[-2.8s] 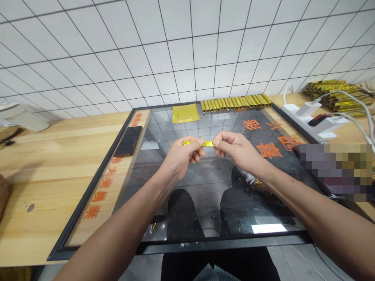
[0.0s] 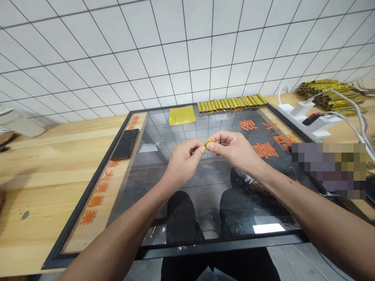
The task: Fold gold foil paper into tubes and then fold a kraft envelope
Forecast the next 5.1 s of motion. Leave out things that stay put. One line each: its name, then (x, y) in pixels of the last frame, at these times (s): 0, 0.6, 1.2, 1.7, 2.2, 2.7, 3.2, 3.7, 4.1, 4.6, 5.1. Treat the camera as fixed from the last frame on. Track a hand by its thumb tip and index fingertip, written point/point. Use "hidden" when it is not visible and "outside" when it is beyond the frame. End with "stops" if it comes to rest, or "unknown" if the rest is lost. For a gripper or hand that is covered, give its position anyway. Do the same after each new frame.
left hand: (205, 148)/(205, 156) (206, 148)/(205, 154) (203, 150)/(203, 157) (204, 150)/(203, 157) (202, 150)/(204, 153) (202, 149)/(202, 152) (203, 150)/(202, 152) (203, 151)/(200, 156) (203, 150)/(200, 157) (205, 147)/(201, 144) (201, 146)/(198, 142)
right hand: (204, 147)/(210, 147) (206, 144)/(209, 144) (207, 146)/(211, 149) (206, 146)/(209, 150) (208, 146)/(208, 151) (209, 145)/(209, 151) (207, 147)/(206, 151) (207, 149)/(206, 153) (207, 150)/(207, 155) (208, 146)/(206, 148) (205, 150)/(202, 142)

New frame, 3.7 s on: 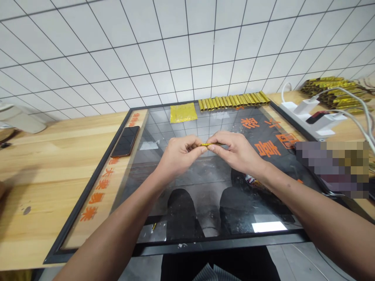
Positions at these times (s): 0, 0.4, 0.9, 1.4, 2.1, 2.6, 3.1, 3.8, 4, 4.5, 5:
left hand: (204, 149)/(201, 154) (205, 148)/(201, 155) (206, 144)/(203, 142) (202, 144)/(199, 139) (205, 148)/(204, 139) (208, 143)/(205, 152) (201, 137)/(197, 144) (209, 145)/(205, 146) (209, 146)/(205, 151) (207, 144)/(205, 152) (207, 148)/(205, 159)
right hand: (208, 147)/(207, 151) (208, 148)/(208, 153) (209, 144)/(207, 145) (206, 148)/(204, 140) (209, 143)/(210, 149) (207, 145)/(208, 152) (209, 138)/(210, 143) (206, 145)/(209, 153) stops

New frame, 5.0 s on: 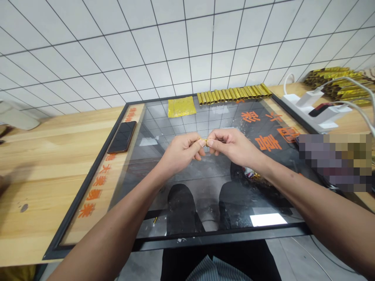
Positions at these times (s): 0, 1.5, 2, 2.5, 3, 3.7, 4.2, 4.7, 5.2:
folded gold foil paper: (206, 141) (199, 136) (199, 136) (200, 136) (202, 138) (204, 143) (203, 145) (199, 133) (202, 141)
left hand: (206, 142)/(203, 154) (204, 133)/(199, 141) (203, 130)/(199, 139) (202, 130)/(200, 144) (204, 134)/(198, 146) (205, 140)/(200, 149) (204, 141)/(201, 148) (192, 128)/(190, 134) (203, 141)/(199, 150)
right hand: (205, 142)/(210, 150) (204, 138)/(206, 148) (204, 138)/(205, 148) (203, 140)/(209, 151) (203, 141)/(209, 151) (202, 144)/(208, 154) (201, 146)/(208, 154) (205, 134)/(207, 143) (205, 140)/(207, 146)

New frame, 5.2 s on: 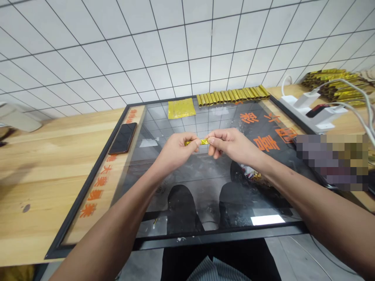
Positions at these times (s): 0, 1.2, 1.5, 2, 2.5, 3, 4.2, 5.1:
left hand: (202, 142)/(199, 150) (203, 132)/(203, 146) (203, 131)/(203, 144) (208, 144)/(202, 143) (206, 143)/(202, 144) (202, 137)/(198, 135) (201, 137)/(195, 133) (201, 138)/(196, 140)
right hand: (204, 140)/(206, 147) (206, 140)/(207, 128) (206, 140)/(212, 131) (206, 138)/(212, 133) (204, 137)/(214, 136) (209, 133)/(216, 126) (206, 142)/(202, 138) (208, 134)/(207, 133)

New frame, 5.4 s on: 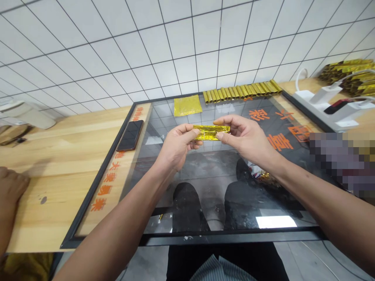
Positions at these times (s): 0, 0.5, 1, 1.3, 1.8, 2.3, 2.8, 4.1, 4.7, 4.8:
folded gold foil paper: (210, 133) (210, 131) (210, 130) (211, 132) (204, 124) (207, 125) (208, 131) (208, 135) stops
left hand: (203, 131)/(195, 132) (200, 125)/(195, 131) (202, 123)/(199, 132) (204, 123)/(203, 129) (193, 116)/(192, 122) (195, 121)/(194, 125) (205, 140)/(210, 127) (213, 141)/(217, 135) (210, 134)/(217, 132) (210, 134)/(218, 134)
right hand: (215, 135)/(215, 125) (216, 130)/(216, 123) (220, 124)/(219, 121) (219, 124)/(220, 133) (218, 129)/(227, 118) (217, 129)/(224, 125) (216, 136)/(220, 134) (218, 137)/(217, 134) stops

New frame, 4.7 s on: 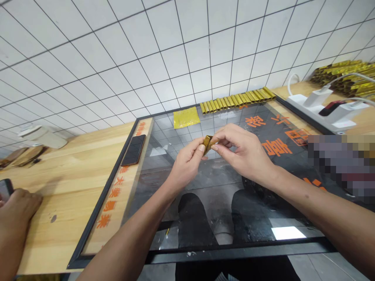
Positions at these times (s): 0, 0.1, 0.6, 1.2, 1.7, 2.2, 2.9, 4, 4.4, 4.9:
folded gold foil paper: (207, 144) (207, 145) (210, 149) stops
left hand: (207, 146)/(214, 143) (207, 145)/(215, 144) (209, 148)/(217, 151) (211, 149)/(213, 156) (210, 149)/(211, 147) (209, 152)/(212, 148) (210, 153)/(213, 150) (211, 155)/(215, 151) (210, 154)/(213, 152) (208, 154)/(211, 153)
right hand: (215, 146)/(212, 147) (215, 146)/(212, 148) (212, 147)/(213, 140) (211, 149)/(209, 139) (213, 145)/(215, 142) (210, 146)/(216, 141) (212, 145)/(217, 142) (217, 145)/(218, 145) (212, 145)/(217, 145) (212, 150)/(217, 149)

